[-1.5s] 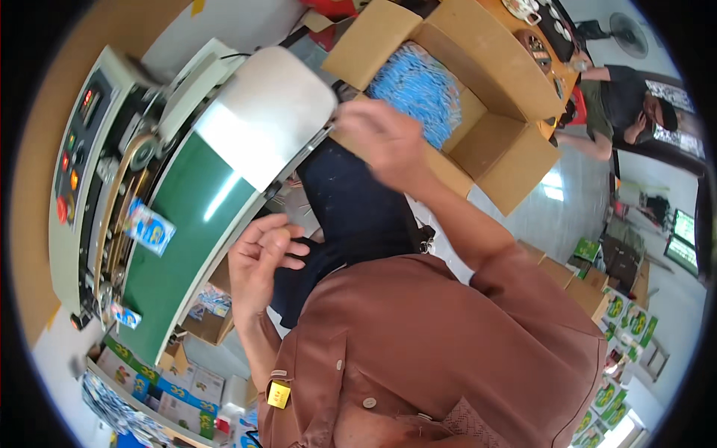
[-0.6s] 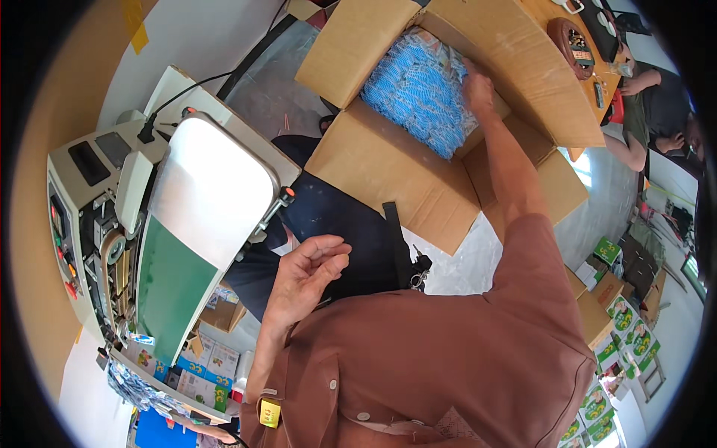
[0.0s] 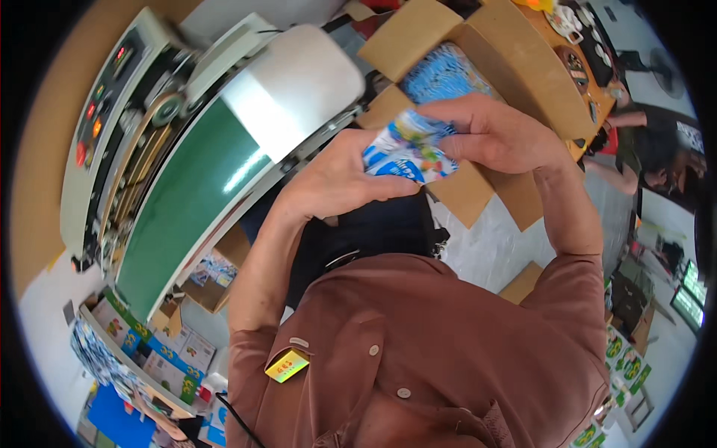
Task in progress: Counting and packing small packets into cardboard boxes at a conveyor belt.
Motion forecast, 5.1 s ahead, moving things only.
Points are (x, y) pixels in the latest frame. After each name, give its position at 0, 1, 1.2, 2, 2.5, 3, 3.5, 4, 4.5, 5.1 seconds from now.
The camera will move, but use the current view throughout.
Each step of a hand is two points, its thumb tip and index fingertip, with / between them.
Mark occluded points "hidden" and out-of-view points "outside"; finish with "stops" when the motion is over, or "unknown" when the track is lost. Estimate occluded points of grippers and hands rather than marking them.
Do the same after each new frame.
bunch of blue snack packets: (409, 149) (210, 207) (213, 207) (179, 213) (173, 214) (173, 200) (164, 197) (165, 196) (176, 182) (184, 174)
blue snack packet: hidden (238, 192) (241, 191) (219, 111) (184, 146) (131, 229) (131, 229) (131, 229) hidden hidden
blue snack packet: hidden hidden hidden hidden hidden (206, 112) (148, 167) (148, 167) (148, 167) hidden
blue snack packet: hidden hidden hidden hidden hidden hidden (198, 165) (203, 119) (145, 206) (145, 206)
blue snack packet: hidden hidden hidden hidden hidden hidden hidden (188, 176) (227, 105) (158, 177)
left hand: (414, 199)/(415, 149) (255, 207)/(230, 181) (253, 204)/(231, 182) (195, 211)/(183, 193) (188, 209)/(173, 193) (188, 192)/(184, 172) (188, 180)/(185, 163) (181, 187)/(181, 172) (189, 177)/(196, 160) (208, 163)/(210, 151)
right hand: (440, 147)/(402, 120) (248, 177)/(245, 168) (248, 180)/(243, 165) (242, 102)/(243, 90) (199, 124)/(204, 116) (226, 98)/(229, 98) (210, 140)/(211, 139) (203, 112)/(211, 111) (225, 101)/(227, 97) (211, 150)/(215, 152)

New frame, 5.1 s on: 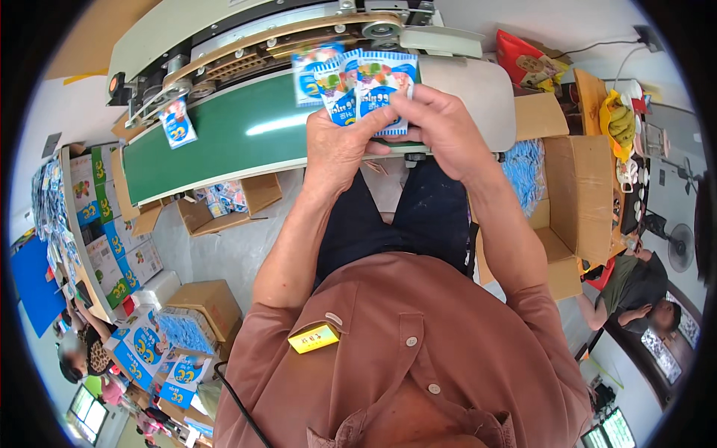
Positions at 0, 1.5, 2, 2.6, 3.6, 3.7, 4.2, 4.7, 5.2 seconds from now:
blue snack packet: (385, 92) (197, 112) (197, 112) hidden hidden hidden hidden hidden hidden
blue snack packet: (338, 92) (358, 68) (269, 70) (269, 70) hidden hidden hidden hidden hidden
cardboard box of loose packets: (227, 202) (227, 202) (202, 197) (184, 185) (184, 185) (184, 185) (184, 185) (213, 209) (233, 197)
left hand: (388, 105)/(383, 95) (357, 220)/(366, 219) (250, 200)/(249, 201) (195, 140)/(179, 138) (225, 172)/(212, 165) (222, 161)/(208, 154) (252, 167)/(239, 164) (255, 195)/(250, 188) (262, 229)/(256, 222)
right hand: (400, 98)/(383, 99) (414, 57)/(405, 58) (382, 163)/(382, 156) (309, 208)/(298, 196) (313, 211)/(306, 200) (313, 211)/(306, 200) (313, 215)/(306, 201) (294, 218)/(292, 206) (512, 213)/(520, 207)

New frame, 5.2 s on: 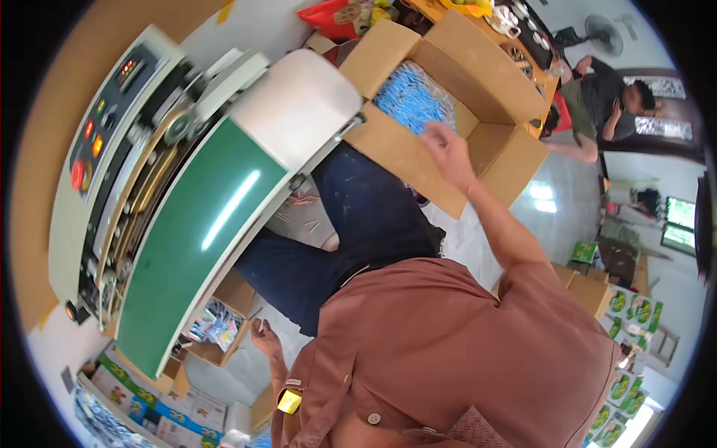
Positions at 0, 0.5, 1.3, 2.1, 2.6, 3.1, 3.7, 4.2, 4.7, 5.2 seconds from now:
bunch of blue snack packets: hidden hidden hidden (447, 133) (377, 220) (361, 223) (316, 225) (249, 234) (201, 255) (191, 254)
blue snack packet: hidden hidden hidden hidden hidden hidden hidden (277, 208) (250, 128) (198, 156)
left hand: (263, 322)/(255, 320) (264, 336)/(260, 331) (259, 327)/(253, 323) (439, 167)/(429, 109) (372, 226)/(363, 212) (363, 236)/(351, 221) (332, 233)/(317, 222) (263, 241)/(244, 235) (215, 257)/(195, 255) (207, 252)/(189, 252)
right hand: (422, 143)/(426, 131) (430, 125)/(444, 106) (445, 119)/(443, 105) (458, 128)/(450, 123) (404, 208)/(376, 188) (388, 229)/(373, 209) (349, 206)/(332, 199) (287, 188)/(271, 187) (262, 122)/(254, 118) (201, 146)/(202, 147)

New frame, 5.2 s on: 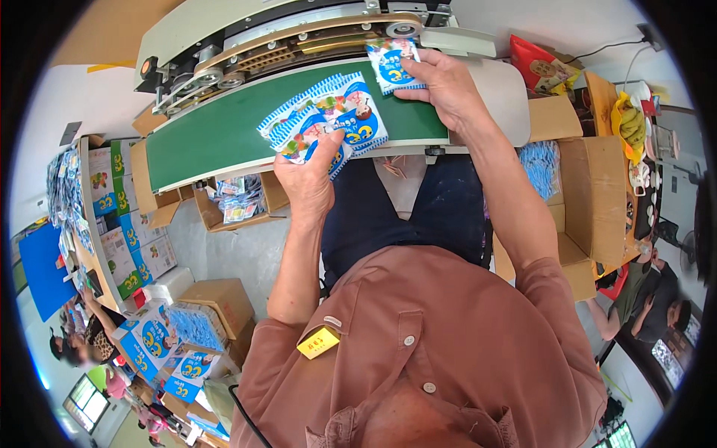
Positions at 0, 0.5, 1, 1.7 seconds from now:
blue snack packet: (395, 65) (289, 80) stops
blue snack packet: hidden (380, 106) (395, 97) (401, 92)
left hand: (339, 134)/(322, 119) (359, 127)/(342, 111) (371, 129)/(351, 110) (365, 123)/(345, 108)
right hand: (404, 61)/(396, 62) (398, 103)/(384, 102) (419, 93)/(404, 91) (416, 96)/(407, 95)

